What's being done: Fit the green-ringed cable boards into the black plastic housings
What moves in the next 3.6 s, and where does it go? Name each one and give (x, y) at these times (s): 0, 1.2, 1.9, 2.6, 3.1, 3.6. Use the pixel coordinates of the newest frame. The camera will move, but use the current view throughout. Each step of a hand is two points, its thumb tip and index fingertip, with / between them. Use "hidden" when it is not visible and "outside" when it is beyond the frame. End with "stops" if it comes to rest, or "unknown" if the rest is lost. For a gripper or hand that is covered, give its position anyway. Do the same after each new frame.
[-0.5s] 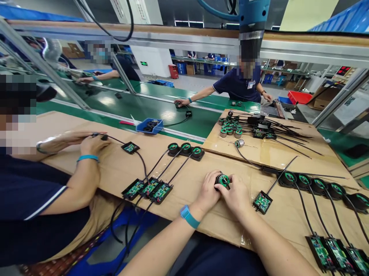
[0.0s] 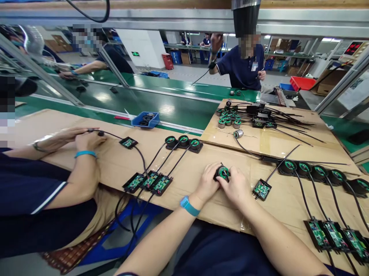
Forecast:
black plastic housing: (221, 175) (222, 170) (219, 172) (219, 171) (217, 162) (205, 149)
green-ringed cable board: (223, 173) (224, 168) (220, 170) (220, 170) (218, 160) (204, 147)
left hand: (218, 177)/(222, 166) (202, 174)/(204, 159) (202, 168)/(205, 160) (214, 174)/(213, 163) (219, 167)/(224, 159) (175, 168)/(183, 156)
right hand: (220, 177)/(228, 175) (218, 174)/(220, 168) (217, 178)/(215, 171) (219, 177)/(218, 168) (265, 182)/(255, 174) (214, 198)/(206, 190)

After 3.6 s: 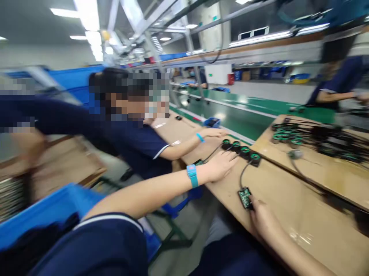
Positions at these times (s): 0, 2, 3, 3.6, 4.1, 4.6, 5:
black plastic housing: hidden (185, 189) (274, 184) (273, 185) (270, 183) (275, 192) (276, 195)
green-ringed cable board: (295, 154) (272, 180) (281, 204) (279, 203) (284, 205) (288, 197) (282, 196)
black plastic housing: hidden (187, 172) (265, 167) stops
left hand: (231, 167)/(239, 159) (193, 190)/(189, 178) (271, 186)/(266, 175) (274, 191)/(269, 172) (274, 190)/(272, 178) (277, 199)/(281, 186) (276, 201)/(282, 188)
right hand: (255, 210)/(248, 198) (271, 179)/(269, 174) (278, 213)/(277, 203) (276, 209)/(275, 201) (283, 210)/(280, 198) (286, 205)/(293, 190) (280, 203)/(284, 191)

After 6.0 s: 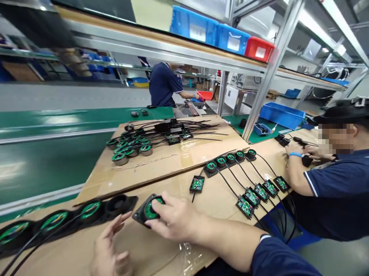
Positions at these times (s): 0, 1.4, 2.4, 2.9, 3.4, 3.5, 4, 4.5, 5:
black plastic housing: (91, 213) (91, 213) (91, 213) (91, 213) (91, 213) (91, 213) (86, 207) (10, 232) outside
green-ringed cable board: (91, 209) (91, 209) (91, 209) (91, 209) (91, 209) (90, 208) (94, 200) (12, 227) outside
black plastic housing: (150, 211) (154, 213) (201, 173) (195, 172) stops
green-ringed cable board: (154, 207) (154, 209) (200, 171) (195, 168) stops
green-ringed cable board in black housing: (13, 234) (13, 234) (13, 234) (13, 234) (13, 234) (13, 234) (13, 234) outside outside
green-ringed cable board in black housing: (56, 222) (56, 222) (56, 222) (56, 222) (56, 222) (56, 222) (47, 222) outside outside
left hand: (123, 253)/(117, 216) (157, 223)/(147, 205) (197, 181)/(197, 164) (117, 275)/(110, 251) outside outside (102, 213)/(106, 203) (25, 240)/(39, 226) (124, 205)/(118, 192)
right hand: (144, 229)/(150, 207) (199, 190)/(188, 190) (230, 235)/(222, 208) unknown

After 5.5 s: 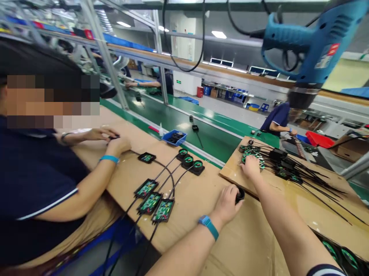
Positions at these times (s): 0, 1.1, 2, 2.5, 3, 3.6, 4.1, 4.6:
black plastic housing: (238, 194) (241, 197) (239, 203) (239, 203) (233, 212) (246, 232) stops
green-ringed cable board: (247, 159) (251, 243) (252, 248) (248, 244) (249, 244) (259, 237) hidden hidden
left hand: (241, 201)/(240, 195) (241, 206)/(243, 191) (234, 203)/(227, 185) (243, 212)/(239, 194) (239, 221)/(235, 205) (245, 236)/(250, 219) (249, 242)/(251, 219) (253, 259)/(250, 220)
right hand: (242, 163)/(246, 160) (242, 245)/(244, 230) (244, 249)/(243, 236) (245, 246)/(240, 234) (241, 249)/(242, 236) (251, 242)/(253, 223) unknown

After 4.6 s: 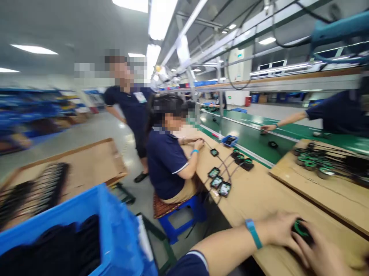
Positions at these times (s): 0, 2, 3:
black plastic housing: (301, 232) (267, 181) (293, 192)
green-ringed cable board: hidden (270, 179) (293, 189)
left hand: (309, 262)/(307, 225) (264, 181)/(269, 176) outside

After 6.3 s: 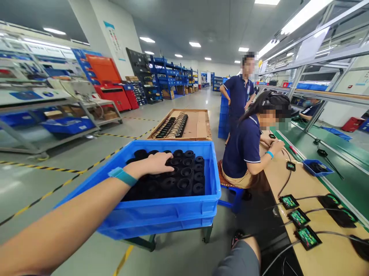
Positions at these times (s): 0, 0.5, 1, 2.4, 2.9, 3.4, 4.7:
bunch of black plastic housings: hidden hidden hidden (194, 158) outside outside outside
bunch of black plastic housings: hidden hidden hidden (174, 161) (219, 182) (305, 222) outside
left hand: (174, 168)/(173, 160) (169, 162)/(169, 156) (173, 171)/(174, 165) (171, 165)/(170, 167) unknown

